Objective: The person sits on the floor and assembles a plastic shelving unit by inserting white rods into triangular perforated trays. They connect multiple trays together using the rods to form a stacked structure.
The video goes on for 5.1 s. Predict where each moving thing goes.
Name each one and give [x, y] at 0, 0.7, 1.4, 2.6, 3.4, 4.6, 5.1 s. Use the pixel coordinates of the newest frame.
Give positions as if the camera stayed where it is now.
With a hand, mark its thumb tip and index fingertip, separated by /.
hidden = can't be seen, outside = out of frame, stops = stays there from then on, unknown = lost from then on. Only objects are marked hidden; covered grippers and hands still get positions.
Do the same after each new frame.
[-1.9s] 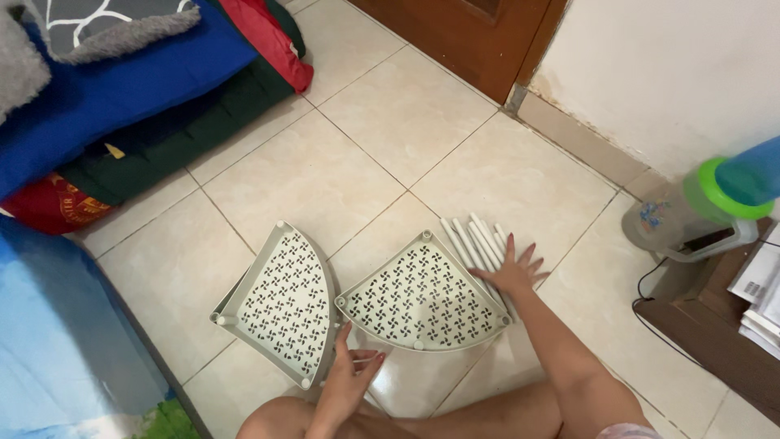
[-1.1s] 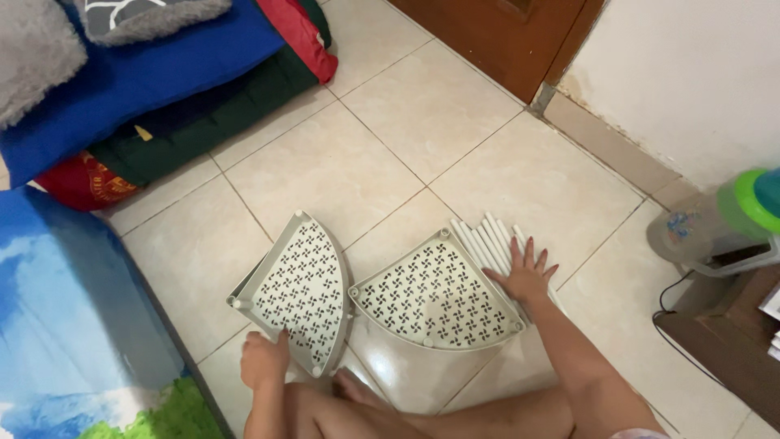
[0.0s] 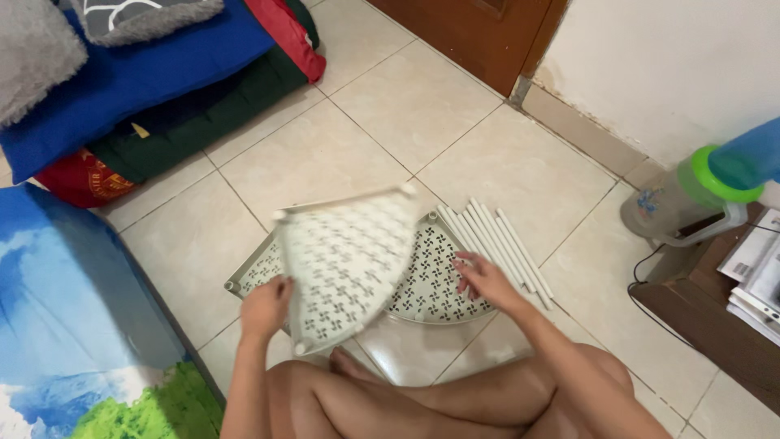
white perforated corner tray: [342, 265] [432, 264] [432, 269] stops
pale green perforated corner tray: [261, 276] [261, 276] [261, 276] [261, 276] [277, 245] [450, 252] [443, 261]
left hand: [290, 283]/[288, 287] [362, 275]/[329, 262] [360, 281]/[336, 267] [295, 349]/[278, 361] [262, 299]/[270, 314] [380, 242]/[370, 249] [379, 245]/[366, 250]
right hand: [458, 265]/[456, 258] [464, 305]/[467, 306] [455, 313]/[465, 310] [464, 339]/[469, 331] [468, 347]/[466, 346] [534, 268]/[535, 262] [517, 281]/[521, 275]

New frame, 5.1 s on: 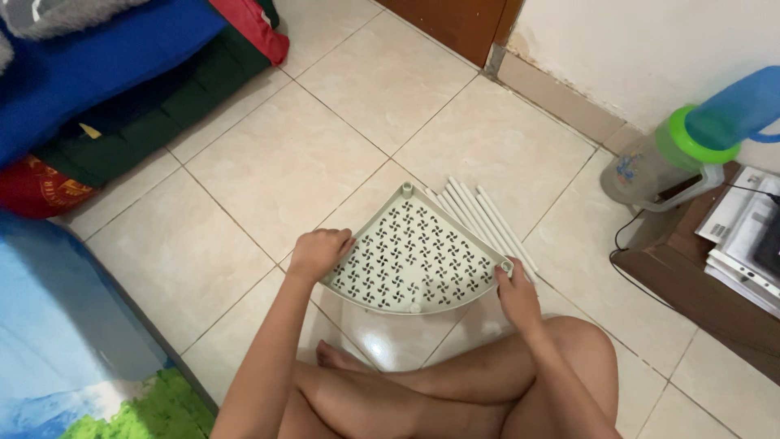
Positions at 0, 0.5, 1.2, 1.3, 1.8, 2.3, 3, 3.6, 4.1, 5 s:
white perforated corner tray: [408, 257] [408, 257] [408, 257] [408, 257] [408, 257] [395, 259] [342, 239] [231, 238] [217, 238] [217, 238]
pale green perforated corner tray: [413, 256] [413, 255] [408, 254] [407, 255] [427, 240] [516, 225] [502, 225] [447, 247] [406, 262] [393, 256]
left hand: [354, 237]/[342, 243] [308, 228]/[314, 223] [333, 276]/[324, 262] [333, 276]/[323, 264] [335, 262]/[340, 249] [447, 318]/[440, 282] [367, 281]/[371, 259] [275, 272]/[263, 246] [334, 267]/[310, 247] [391, 317]/[390, 285]
right hand: [499, 265]/[503, 258] [502, 271]/[509, 264] [493, 267]/[486, 262] [492, 267]/[486, 264] [520, 255]/[515, 253] [599, 270]/[583, 270] [586, 270]/[569, 273] [530, 274]/[523, 274] [469, 281]/[473, 280] [470, 253]/[474, 248]

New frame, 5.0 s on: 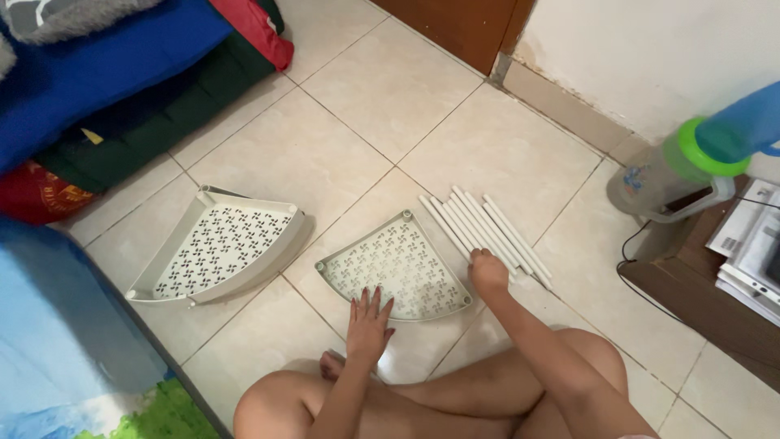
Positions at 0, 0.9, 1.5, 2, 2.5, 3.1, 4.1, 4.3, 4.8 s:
white rod: [450, 228] [485, 244] [533, 281] [489, 295] [490, 306] [492, 318] [378, 373] stops
white rod: hidden [459, 237] [459, 237] [459, 237] [459, 237] [459, 237] [459, 237] [457, 232] [465, 260]
left hand: [392, 330]/[391, 297] [391, 332]/[388, 299] [432, 323]/[430, 296] [431, 321]/[429, 297] [431, 323]/[429, 298] [431, 324]/[429, 299] [431, 326]/[431, 301] [428, 327]/[429, 300] [358, 319]/[354, 289]
right hand: [472, 266]/[476, 260] [491, 279]/[488, 284] [478, 297]/[484, 289] [469, 302]/[472, 296] [462, 308]/[476, 269] [491, 264]/[491, 261] [484, 253]/[482, 247] [474, 265]/[479, 258] [470, 287]/[476, 278]

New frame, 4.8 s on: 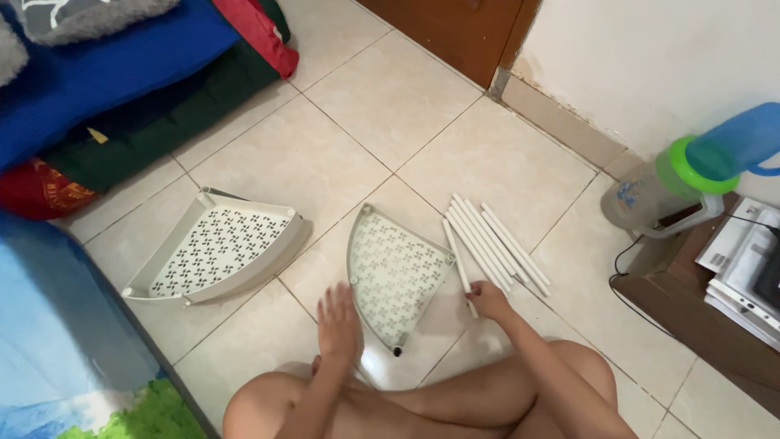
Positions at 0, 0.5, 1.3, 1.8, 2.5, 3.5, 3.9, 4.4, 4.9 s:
white rod: [459, 267] [491, 258] [480, 276] [482, 287] [483, 295] [484, 287] [486, 299] [478, 293] [479, 290]
left hand: [351, 324]/[348, 293] [437, 358]/[427, 315] [429, 353]/[428, 305] [428, 353]/[428, 304] [427, 356]/[429, 306] [424, 318]/[425, 298] stops
right hand: [464, 295]/[470, 286] [475, 293]/[476, 281] [460, 293]/[464, 287] [458, 299]/[465, 292] [482, 275]/[480, 261] [481, 264]/[481, 250] [481, 291]/[476, 284] [500, 293]/[505, 295] [488, 299]/[485, 293]

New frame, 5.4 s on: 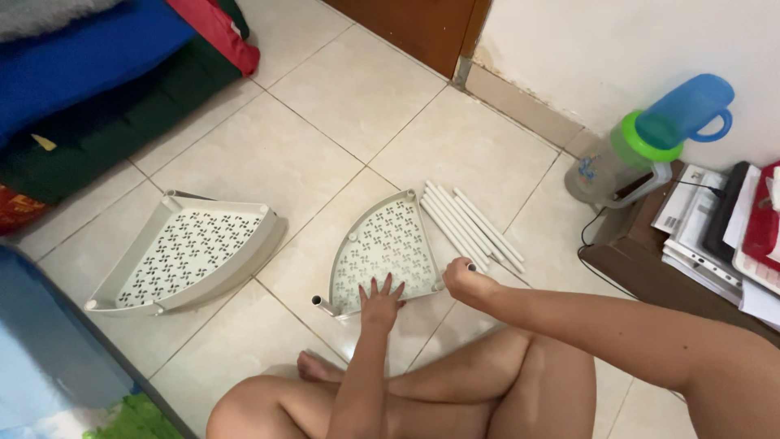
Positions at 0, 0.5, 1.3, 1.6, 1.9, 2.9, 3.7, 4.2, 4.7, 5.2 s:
pale green perforated corner tray: [385, 251] [385, 251] [385, 251] [385, 251] [385, 251] [388, 245] [404, 265] [389, 259] [412, 272] [377, 252]
white rod: [324, 306] [324, 306] [324, 306] [324, 306] [324, 306] [323, 311] [331, 298] [322, 299] [330, 314] [298, 293]
white rod: [457, 274] [459, 272] [457, 278] [455, 279] [454, 271] [425, 269] stops
left hand: [404, 302]/[404, 282] [405, 302]/[404, 283] [405, 303]/[404, 283] [405, 303]/[403, 284] [404, 303]/[403, 284] [350, 333]/[334, 303] [353, 319]/[345, 296] [351, 308]/[329, 298] [352, 311]/[331, 306] [350, 307]/[326, 307]
right hand: [461, 278]/[464, 267] [473, 292]/[466, 290] [458, 287]/[462, 276] [453, 292]/[451, 290] [446, 285]/[448, 281] [339, 317]/[303, 297] [332, 310]/[321, 303] [325, 318]/[334, 306] [353, 308]/[348, 308] [286, 332]/[276, 317]

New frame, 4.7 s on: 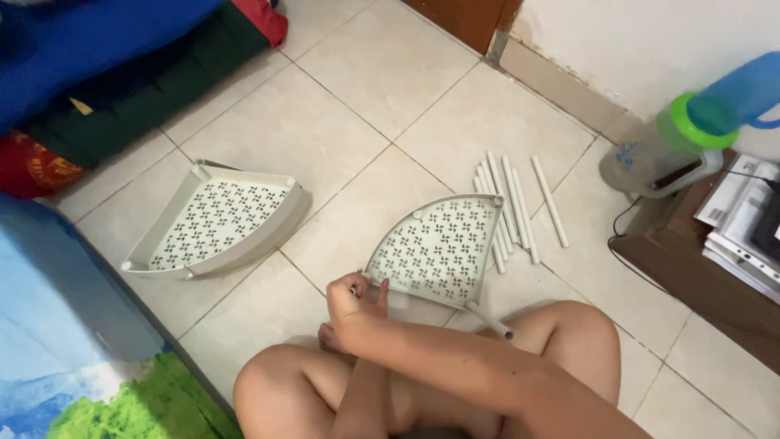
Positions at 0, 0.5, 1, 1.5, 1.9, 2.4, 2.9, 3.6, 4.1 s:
pale green perforated corner tray: [439, 251] [405, 229] [407, 234] [410, 240] stops
white rod: [358, 287] [332, 264] [367, 166] stops
white rod: [550, 201] [550, 201] [550, 201] [549, 178] [558, 194] [559, 238] [536, 242] [530, 257] [534, 239]
left hand: [376, 287]/[355, 281] [374, 282]/[350, 281] [355, 263]/[329, 264] [358, 284]/[344, 273] [448, 332]/[448, 311] [409, 296]/[417, 276] [404, 296]/[414, 277] [428, 297]/[422, 259] [443, 290]/[432, 256]
right hand: [380, 283]/[375, 283] [316, 301]/[307, 286] [562, 227]/[561, 225] [539, 223]/[552, 208] [535, 221]/[534, 219] [499, 249]/[506, 242] [488, 261]/[491, 255] [495, 273]/[505, 229] [514, 257]/[507, 251]

